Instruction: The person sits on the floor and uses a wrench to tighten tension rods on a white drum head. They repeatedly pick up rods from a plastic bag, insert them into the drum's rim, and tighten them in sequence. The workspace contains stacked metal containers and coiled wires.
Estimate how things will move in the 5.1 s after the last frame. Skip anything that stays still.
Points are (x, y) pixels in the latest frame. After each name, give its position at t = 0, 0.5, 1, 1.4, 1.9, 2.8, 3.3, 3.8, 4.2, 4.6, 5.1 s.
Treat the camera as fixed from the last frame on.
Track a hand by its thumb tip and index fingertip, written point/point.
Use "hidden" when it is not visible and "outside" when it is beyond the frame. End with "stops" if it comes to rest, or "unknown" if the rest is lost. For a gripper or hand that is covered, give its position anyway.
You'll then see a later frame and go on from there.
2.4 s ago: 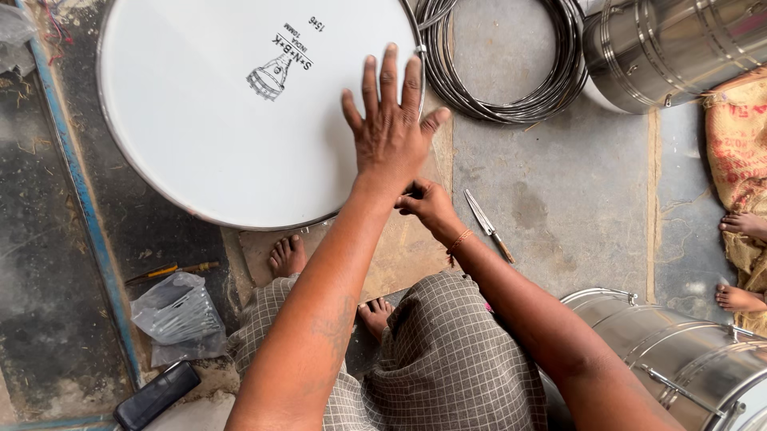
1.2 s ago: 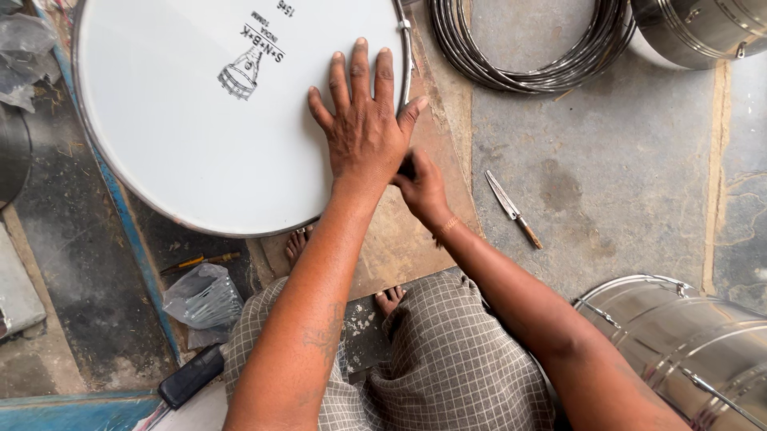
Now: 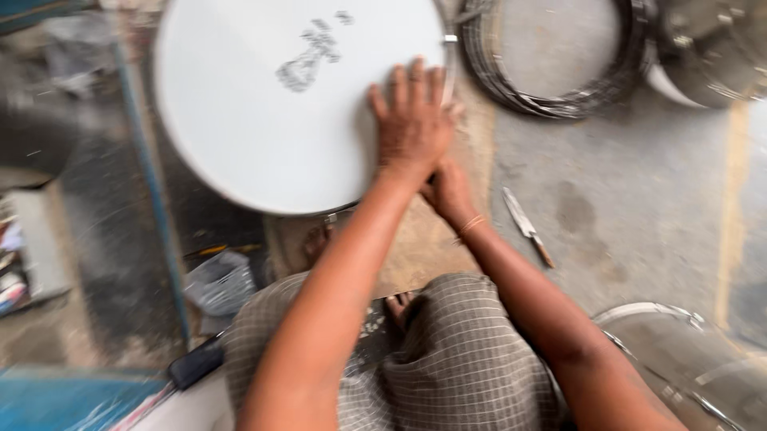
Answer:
bunch of silver tension rods: hidden hidden hidden hidden hidden hidden hidden (240, 288) (201, 286) (271, 113) (344, 86)
right hand: (418, 182)/(428, 166) (417, 147)/(420, 143) (417, 147)/(422, 146) (431, 165)/(432, 154) (416, 163)/(416, 155) (491, 274)/(487, 255) (521, 265)/(517, 250) (503, 278)/(497, 262) (495, 287)/(489, 269) (493, 290)/(489, 270) (477, 286)/(479, 264)

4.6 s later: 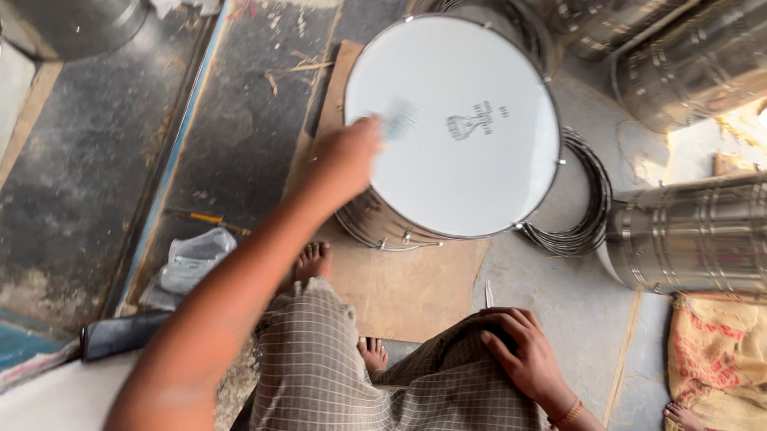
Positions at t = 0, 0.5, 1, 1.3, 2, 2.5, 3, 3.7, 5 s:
bunch of silver tension rods: (393, 122) (431, 136) stops
silver hooked tension rod: hidden hidden (449, 218) (421, 184) (403, 157) (426, 171) (426, 172) (425, 173) (510, 207)
left hand: (365, 141)/(365, 131) (446, 132)/(440, 134) (437, 214)/(430, 211) (425, 184)/(394, 151) (420, 162)/(416, 162) (444, 180)/(438, 181) (444, 187)/(437, 188) (441, 186)/(432, 187) (442, 227)/(422, 225)
right hand: (486, 335)/(482, 320) (473, 328)/(474, 312) (460, 234)/(468, 207) (423, 215)/(416, 214) (439, 212)/(444, 190) (425, 214)/(439, 204) (420, 221)/(435, 211) (413, 230)/(437, 223) (513, 195)/(509, 201)

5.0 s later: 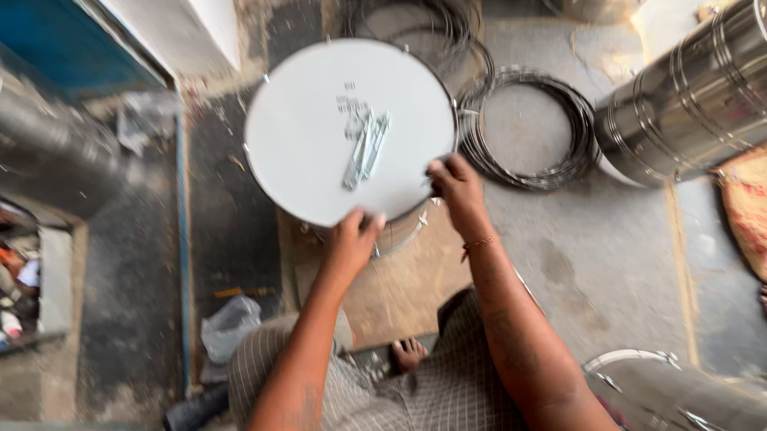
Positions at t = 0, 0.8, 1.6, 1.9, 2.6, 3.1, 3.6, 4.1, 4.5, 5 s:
steel drum with white head: (351, 141) (338, 129) stops
silver hooked tension rod: (439, 177) (464, 140) (439, 196) (437, 190) (431, 215) (431, 190) (428, 189) hidden hidden hidden
left hand: (384, 220)/(370, 225) (420, 154)/(407, 150) (426, 148)/(419, 151) (438, 166)/(427, 168) (456, 144)/(426, 117) (453, 154)/(421, 122) stops
right hand: (436, 166)/(436, 173) (460, 140)/(477, 140) (433, 203)/(445, 197) (434, 210)/(445, 201) (422, 224)/(428, 221) (414, 213)/(424, 205) (414, 212)/(424, 202) stops

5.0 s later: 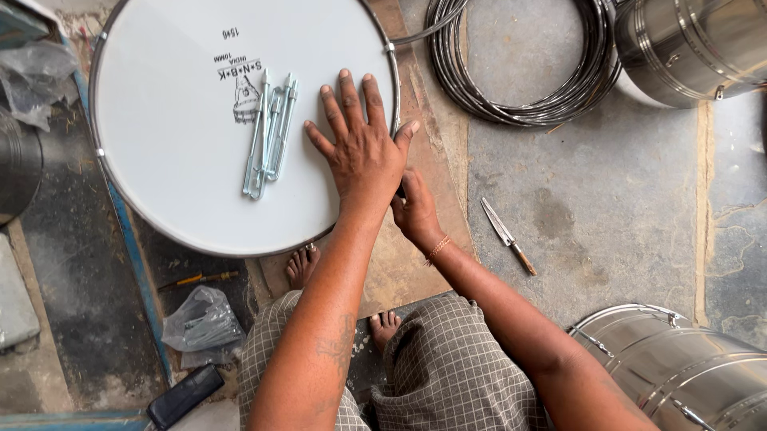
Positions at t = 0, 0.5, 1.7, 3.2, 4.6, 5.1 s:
left hand: (416, 126)/(366, 80) (415, 134)/(368, 82) (411, 132)/(370, 82) (317, 122)/(303, 111) (323, 152)/(314, 155) (324, 127)/(314, 123)
right hand: (389, 194)/(393, 175) (423, 167)/(434, 153) (388, 193)/(388, 175) (356, 132)/(356, 129) (327, 202)/(341, 185) (332, 193)/(347, 181)

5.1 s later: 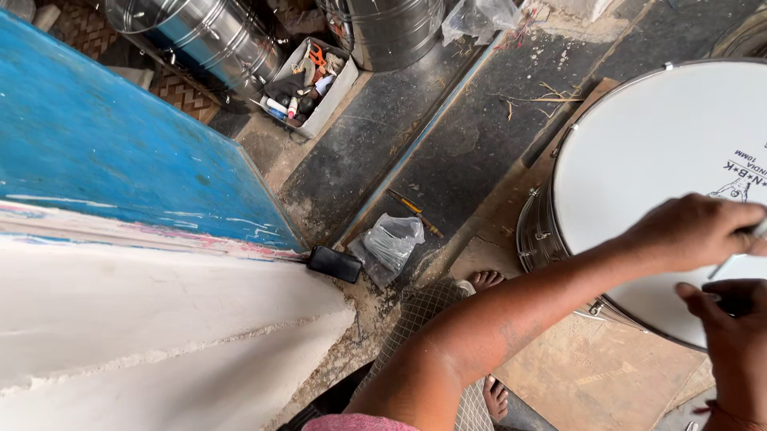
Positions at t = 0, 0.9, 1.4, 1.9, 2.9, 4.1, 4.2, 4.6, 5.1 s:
steel drum with white head: (671, 206) (671, 206) (671, 206) (706, 193) (731, 193) stops
silver hooked tension rod: (733, 254) outside outside outside outside (726, 334) (722, 331) (737, 349) (748, 362)
left hand: (764, 248)/(743, 234) outside (695, 233)/(674, 226) (567, 172)/(550, 166) outside/(764, 278) outside/(755, 287) outside/(753, 294) (753, 332)/(763, 326) outside
right hand: (687, 286)/(708, 292) (748, 283)/outside (748, 307)/(761, 309) outside outside (719, 337)/(739, 348) (713, 335)/(736, 347) (708, 360)/(721, 357) (693, 359)/(700, 362)

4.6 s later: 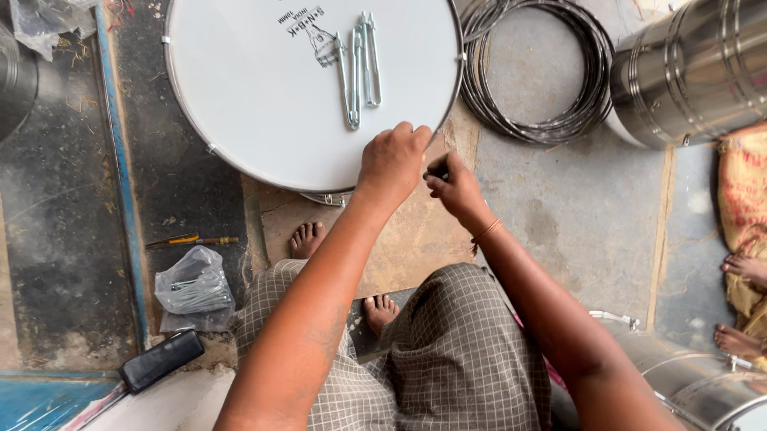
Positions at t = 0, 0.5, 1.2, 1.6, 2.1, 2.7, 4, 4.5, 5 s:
left hand: (418, 152)/(417, 144) (450, 141)/(438, 126) (493, 125)/(478, 62) (493, 122)/(477, 64) (495, 127)/(471, 66) (486, 113)/(481, 84) (500, 131)/(483, 79) (489, 141)/(485, 82) (452, 115)/(436, 77)
right hand: (429, 182)/(433, 172) (427, 185)/(433, 183) (413, 168)/(425, 156) (415, 170)/(426, 157) (428, 179)/(432, 155) (437, 157)/(439, 133) (422, 177)/(425, 160) (420, 173)/(422, 158) (449, 149)/(458, 141)

